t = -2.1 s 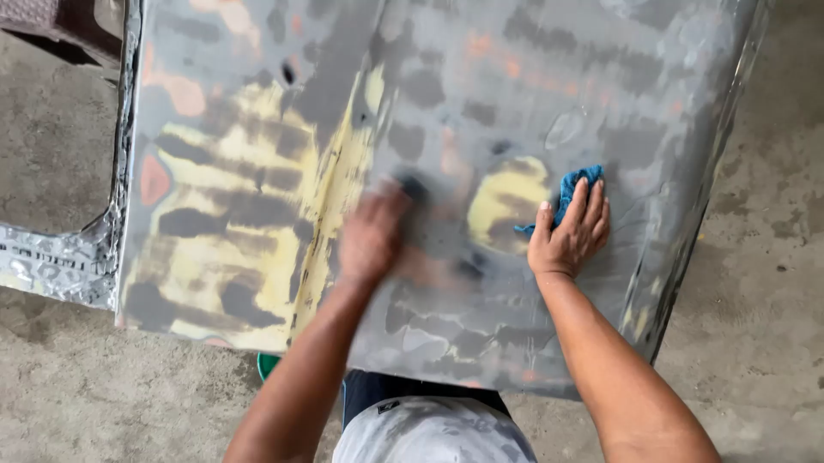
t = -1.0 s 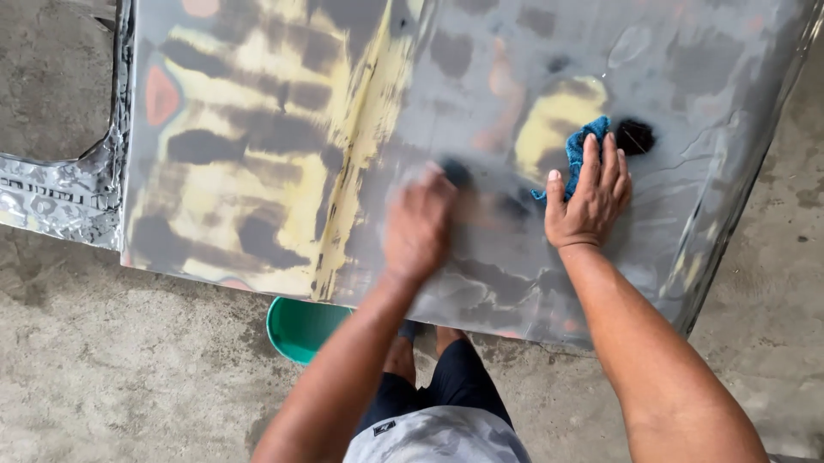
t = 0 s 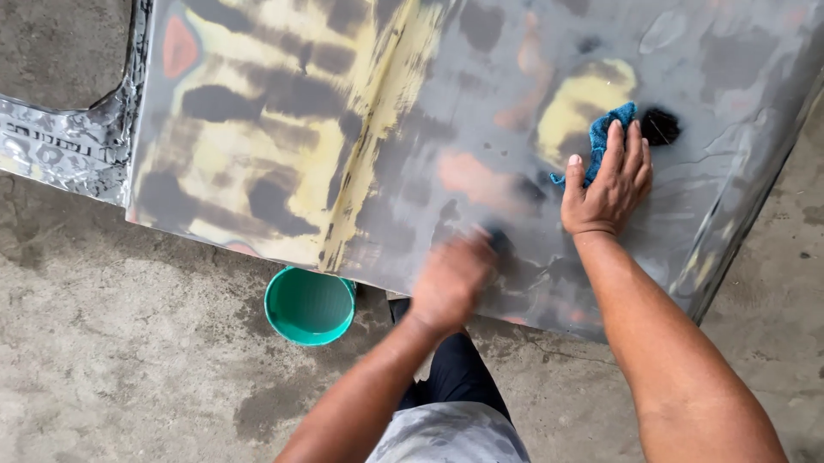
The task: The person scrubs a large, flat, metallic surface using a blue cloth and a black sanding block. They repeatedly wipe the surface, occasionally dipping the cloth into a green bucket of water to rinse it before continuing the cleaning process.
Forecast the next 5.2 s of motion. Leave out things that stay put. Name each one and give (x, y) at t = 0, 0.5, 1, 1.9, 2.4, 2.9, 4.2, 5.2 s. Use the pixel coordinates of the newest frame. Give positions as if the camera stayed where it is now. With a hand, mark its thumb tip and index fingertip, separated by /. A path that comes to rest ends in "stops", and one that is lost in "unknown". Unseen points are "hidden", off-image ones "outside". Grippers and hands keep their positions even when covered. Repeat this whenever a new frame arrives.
blue cloth: (608, 134) (603, 134) (603, 138) (604, 131) (611, 125) (636, 119) outside outside
black sanding block: (494, 240) (498, 288) (489, 303) (468, 267) (526, 248) (543, 119) outside outside
left hand: (474, 279)/(490, 256) (467, 321)/(486, 296) (454, 334)/(471, 309) (448, 307)/(463, 279) (489, 272)/(504, 252) (522, 149)/(533, 124) outside outside
right hand: (574, 160)/(617, 122) (570, 160)/(614, 122) (570, 162)/(614, 126) (572, 157)/(615, 119) (579, 153)/(623, 112) (617, 148)/(645, 103) (690, 2)/outside (676, 19)/outside

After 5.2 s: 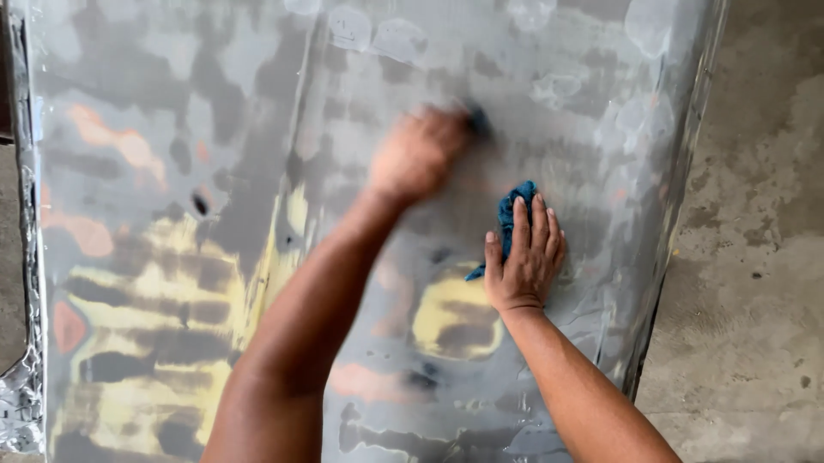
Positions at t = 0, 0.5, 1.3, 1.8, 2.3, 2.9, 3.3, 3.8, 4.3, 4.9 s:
blue cloth: (515, 211) (512, 216) (525, 220) (540, 84) (287, 298) (272, 146) (155, 431) outside outside (217, 364)
black sanding block: (475, 122) (542, 140) (354, 97) (321, 282) (283, 347) (257, 391) outside outside outside (219, 380)
left hand: (442, 153)/(461, 127) (513, 161)/(521, 152) (353, 149)/(353, 103) (312, 324)/(315, 292) (275, 391)/(275, 361) (261, 429)/(252, 405) outside outside outside (217, 379)/(215, 371)
right hand: (491, 235)/(519, 200) (491, 240)/(521, 203) (498, 243)/(526, 207) (513, 101)/(547, 62) (306, 330)/(281, 304) (286, 189)/(271, 140) (178, 453)/(148, 431) outside outside (219, 370)/(210, 355)

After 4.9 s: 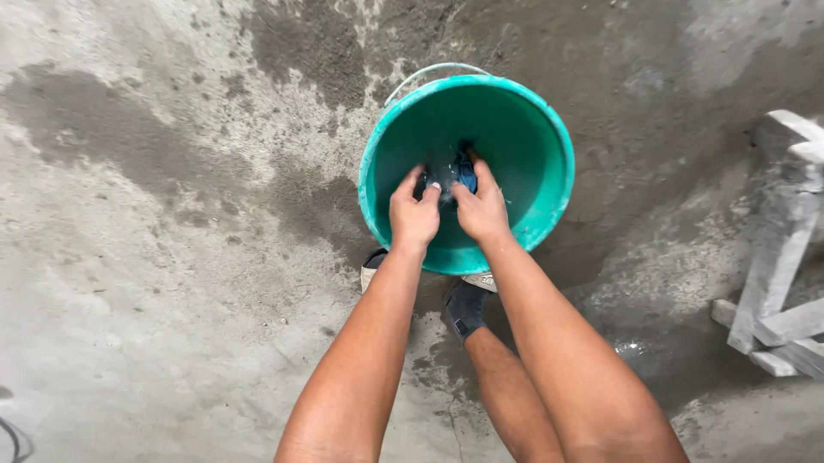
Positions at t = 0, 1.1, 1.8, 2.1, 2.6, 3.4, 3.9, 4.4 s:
blue cloth: (465, 174) hidden (475, 160) (462, 178) (438, 213) (447, 194) outside outside
black sanding block: (424, 184) hidden (417, 180) hidden hidden (412, 193) outside outside
left hand: (436, 185)/(425, 163) (424, 179)/(420, 162) (412, 195)/(410, 179) (431, 197)/(431, 196) (434, 210)/(440, 199) (412, 205)/(405, 185) outside outside
right hand: (458, 183)/(471, 153) (460, 189)/(466, 177) (462, 159)/(479, 152) (449, 211)/(445, 208) (454, 203)/(472, 180) (439, 208)/(453, 186) outside outside

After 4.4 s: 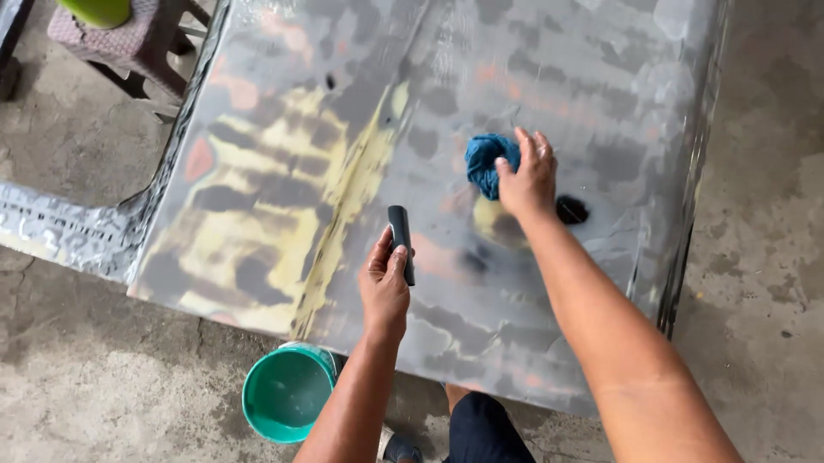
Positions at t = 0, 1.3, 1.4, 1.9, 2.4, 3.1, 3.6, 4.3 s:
blue cloth: (491, 162) (646, 124) (603, 151) (628, 125) (615, 167) (609, 167) stops
black sanding block: (400, 239) (435, 196) (432, 197) (426, 200) (422, 197) (576, 165) (563, 143) (550, 131)
left hand: (402, 249)/(394, 227) (436, 225)/(438, 195) (434, 227)/(436, 197) (428, 227)/(428, 200) (424, 229)/(423, 198) (539, 175)/(550, 145) (538, 162)/(567, 136) (530, 159)/(544, 133)
right hand: (499, 165)/(515, 135) (629, 128)/(648, 114) (582, 168)/(608, 141) (597, 140)/(622, 113) (588, 177)/(609, 154) (587, 179)/(616, 156) stops

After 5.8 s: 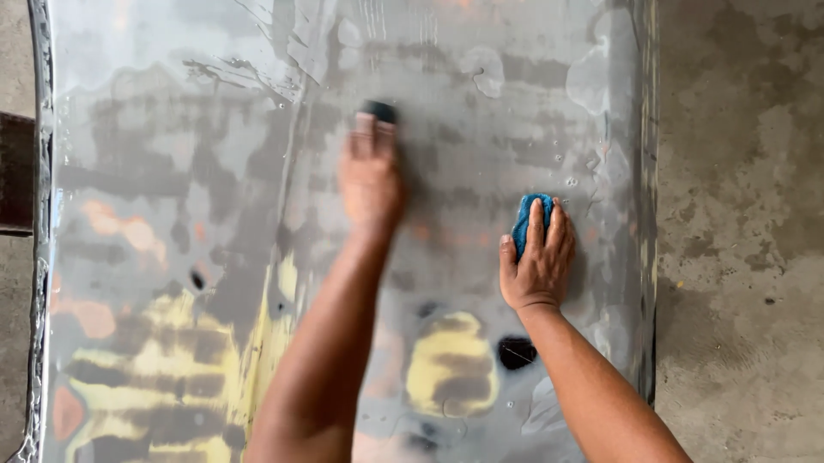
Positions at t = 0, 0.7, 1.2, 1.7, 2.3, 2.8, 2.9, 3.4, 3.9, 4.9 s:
blue cloth: (532, 219) (532, 215) (528, 220) (531, 219) (525, 221) (530, 220) (526, 217) (367, 255) (582, 177) (583, 230)
black sanding block: (377, 116) (453, 226) (377, 164) (320, 130) (429, 237) (466, 294) (367, 233) (328, 249) (316, 264) (543, 212)
left hand: (384, 160)/(382, 122) (422, 266)/(441, 235) (382, 208)/(372, 171) (340, 167)/(333, 134) (415, 284)/(422, 247) (432, 309)/(435, 276) (366, 277)/(371, 245) (342, 288)/(332, 254) (329, 300)/(324, 271) (513, 241)/(528, 212)
right hand: (505, 239)/(539, 202) (507, 235)/(539, 197) (504, 241)/(535, 202) (507, 241)/(539, 202) (502, 242)/(530, 203) (501, 244)/(532, 205) (504, 241)/(534, 203) (372, 281)/(357, 249) (561, 182)/(589, 163) (562, 239)/(582, 217)

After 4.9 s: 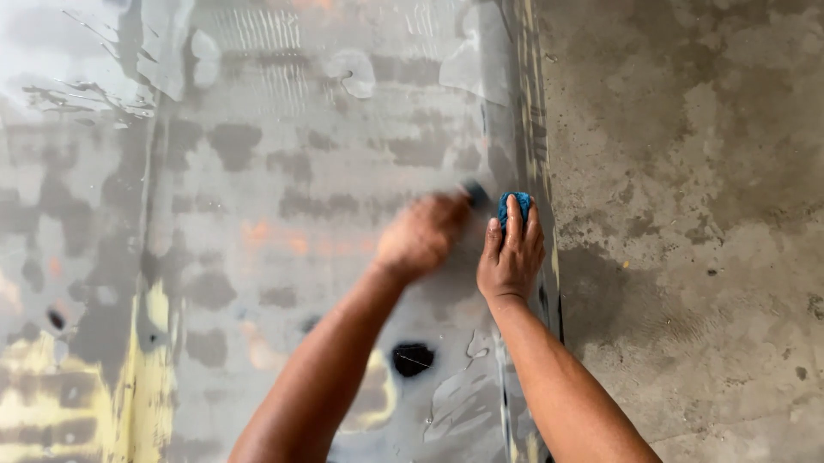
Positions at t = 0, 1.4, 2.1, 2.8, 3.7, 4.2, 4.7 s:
blue cloth: (514, 210) (523, 217) (528, 217) (535, 214) (540, 209) (534, 213) (545, 212)
black sanding block: (472, 195) (264, 156) (459, 174) (330, 189) (301, 220) (379, 227) (503, 242)
left hand: (445, 228)/(458, 197) (303, 198)/(289, 163) (438, 207)/(446, 178) (345, 239)/(335, 204) (316, 270)/(305, 232) (386, 274)/(382, 240) (466, 269)/(467, 231)
right hand: (493, 221)/(513, 197) (498, 226)/(524, 201) (501, 230)/(526, 205) (509, 225)/(535, 200) (514, 223)/(541, 196) (509, 222)/(533, 198) (530, 222)/(546, 199)

